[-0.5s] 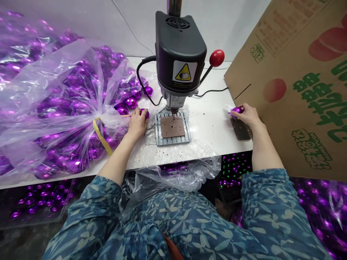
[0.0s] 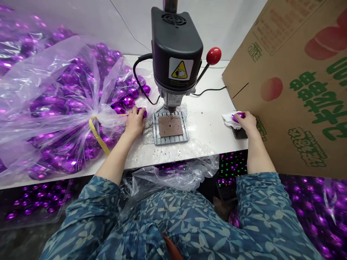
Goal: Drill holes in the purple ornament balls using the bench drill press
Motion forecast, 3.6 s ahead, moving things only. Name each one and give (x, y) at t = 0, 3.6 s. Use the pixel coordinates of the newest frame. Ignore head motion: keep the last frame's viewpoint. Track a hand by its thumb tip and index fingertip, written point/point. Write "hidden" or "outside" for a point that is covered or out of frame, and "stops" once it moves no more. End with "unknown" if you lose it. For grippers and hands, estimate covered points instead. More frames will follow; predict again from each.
shiny purple ornament ball: (142, 113) (171, 120)
left hand: (144, 118)/(145, 109) (175, 126)/(169, 117)

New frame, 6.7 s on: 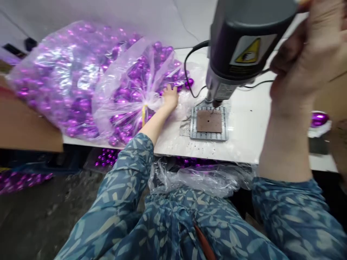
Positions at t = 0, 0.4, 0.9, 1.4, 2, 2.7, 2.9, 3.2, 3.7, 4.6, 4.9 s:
drill press feed lever with red knob: hidden (291, 50) (290, 50) (288, 50) (296, 50) (287, 50) (284, 53) (285, 53) (287, 55) (291, 77) (280, 93)
shiny purple ornament ball: hidden (174, 90) (204, 108) (204, 108) (190, 102) (192, 114) (195, 115) (200, 114) (203, 115) (210, 118) (210, 119)
left hand: (179, 97)/(177, 93) (180, 93)/(173, 89) (177, 107)/(174, 100) (192, 101)/(195, 97) (196, 105)/(190, 95) (190, 107)/(190, 111) (196, 112)/(191, 110) (202, 114)/(197, 109) unknown

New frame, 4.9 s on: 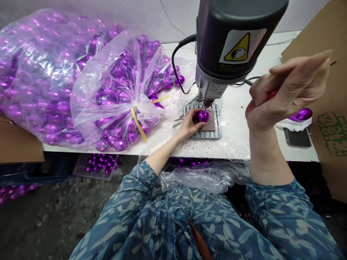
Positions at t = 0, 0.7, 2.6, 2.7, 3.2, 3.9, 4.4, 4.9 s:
drill press feed lever with red knob: (272, 92) (259, 104) (275, 53) (275, 52) (281, 52) (280, 76) (269, 93) (257, 106)
shiny purple ornament ball: hidden hidden (175, 106) (180, 113) (198, 114) (203, 115) stops
left hand: (206, 124)/(202, 111) (206, 124)/(201, 111) (172, 102)/(174, 101) (181, 111)/(181, 104) (201, 119)/(198, 108) (206, 123)/(203, 110) stops
right hand: (315, 63)/(266, 77) (268, 103)/(251, 96) outside/(285, 4) outside/(287, 4) outside/(283, 11) (325, 25)/(274, 52) (297, 78)/(267, 81) (274, 99)/(250, 95)

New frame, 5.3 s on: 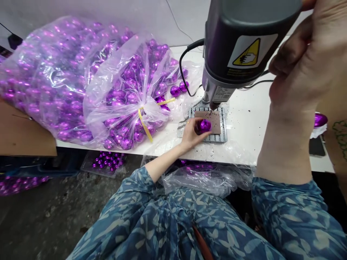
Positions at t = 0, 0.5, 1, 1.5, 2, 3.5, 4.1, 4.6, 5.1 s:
drill press feed lever with red knob: (287, 56) (288, 56) (291, 56) (293, 57) (294, 57) (269, 106) (281, 94) (290, 58) (297, 52)
shiny purple ornament ball: (175, 91) (175, 91) (185, 105) (203, 117) (207, 119) (209, 119) (209, 119) hidden hidden
shiny purple ornament ball: (184, 87) (184, 87) (184, 87) (184, 87) (184, 87) (184, 87) (184, 87) (184, 87) (182, 100)
left hand: (211, 134)/(204, 123) (190, 113)/(189, 115) (187, 104)/(183, 99) (204, 122)/(200, 111) (209, 125)/(205, 113) (212, 126)/(208, 113) (213, 126)/(207, 113) (207, 179)/(201, 171) (190, 84)/(188, 82)
right hand: outside/(294, 9) outside/(299, 15) outside/(304, 16) outside/(300, 18) outside/(297, 22) (299, 101)/(273, 98) (317, 68)/(278, 75) unknown

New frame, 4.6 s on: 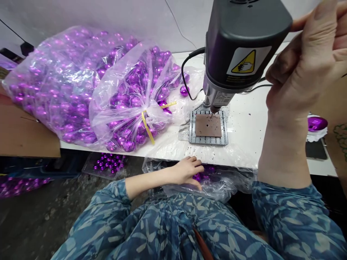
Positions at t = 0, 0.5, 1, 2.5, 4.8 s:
drill press feed lever with red knob: (285, 66) (290, 62) (282, 68) (284, 89) (282, 63)
shiny purple ornament ball: (184, 91) (182, 103) (181, 115) (210, 123) hidden
left hand: (208, 182)/(202, 173) (192, 89)/(189, 86) (180, 110)/(180, 110) (211, 130)/(208, 117) (169, 95)/(167, 87)
right hand: outside/(296, 34) outside/(296, 32) outside/(291, 33) (320, 58)/(278, 74) outside/(293, 25)

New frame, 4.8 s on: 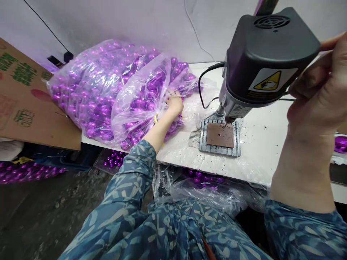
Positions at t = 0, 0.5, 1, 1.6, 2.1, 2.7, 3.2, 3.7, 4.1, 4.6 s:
drill press feed lever with red knob: (306, 83) (307, 82) (308, 82) (308, 80) (306, 81) (312, 84) (319, 83) (324, 81) (310, 83) (313, 82)
left hand: (183, 102)/(181, 94) (189, 110)/(188, 102) unknown

